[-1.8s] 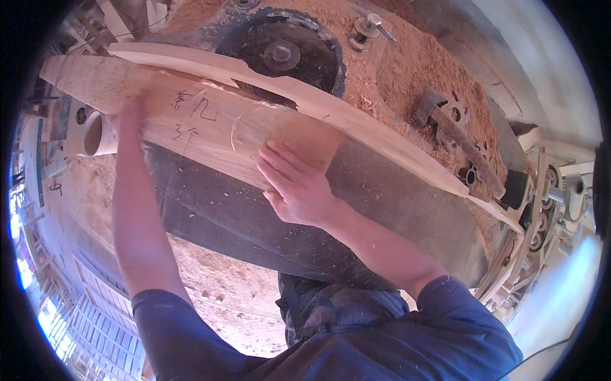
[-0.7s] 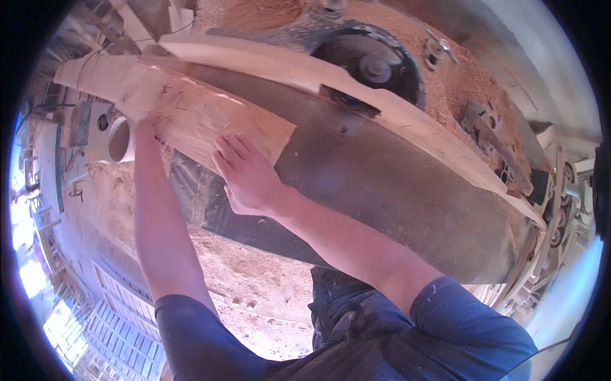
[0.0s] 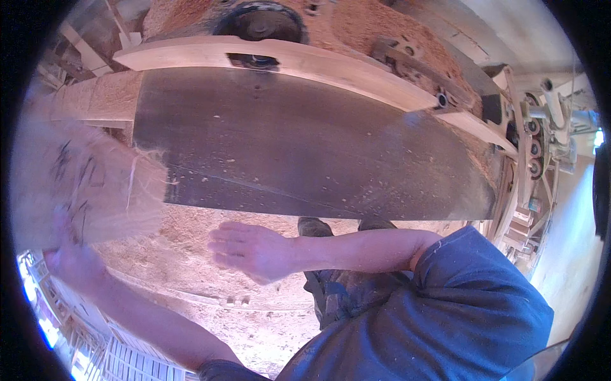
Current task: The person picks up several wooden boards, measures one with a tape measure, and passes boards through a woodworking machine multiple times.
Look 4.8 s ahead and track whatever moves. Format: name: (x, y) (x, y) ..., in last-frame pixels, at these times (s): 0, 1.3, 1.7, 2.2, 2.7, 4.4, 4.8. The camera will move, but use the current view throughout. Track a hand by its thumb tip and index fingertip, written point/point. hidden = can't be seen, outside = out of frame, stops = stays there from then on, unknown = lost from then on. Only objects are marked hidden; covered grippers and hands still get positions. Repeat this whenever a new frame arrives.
wooden board with handwritten characters: (84, 183) (393, 179) (375, 164) (367, 133) (350, 126) (247, 103) (217, 101)
left hand: (61, 213)/(54, 206) (395, 176)/(387, 159) (336, 149)/(293, 167) (323, 116)/(285, 121) (304, 115)/(270, 118) (202, 97)/(168, 109) (179, 97)/(144, 115)
right hand: (242, 265)/(218, 255) (442, 178)/(441, 159) (427, 202)/(428, 182) (420, 175)/(421, 154) (411, 170)/(410, 151) (322, 143)/(313, 128) (292, 139)/(282, 121)

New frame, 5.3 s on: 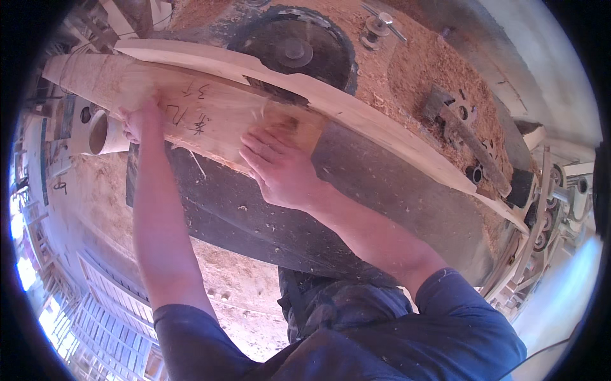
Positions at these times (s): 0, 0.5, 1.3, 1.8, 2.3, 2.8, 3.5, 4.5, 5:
wooden board with handwritten characters: (196, 107) (147, 99) (147, 238) (291, 314) (369, 250) (377, 266) (385, 224) (370, 182) (312, 156)
left hand: (157, 94)/(118, 114) (120, 92)/(115, 105) (122, 228)/(126, 207) (235, 286)/(247, 258) (314, 235)/(311, 224) (335, 264)/(330, 258) (338, 228)/(291, 234) (328, 153)/(272, 164) (253, 122)/(194, 140)
right hand: (256, 171)/(248, 150) (191, 158)/(182, 138) (283, 280)/(273, 269) (408, 325)/(410, 327) (445, 269)/(453, 246) (425, 283)/(425, 268) (427, 263)/(430, 248) (421, 233)/(424, 218) (377, 219)/(377, 203)

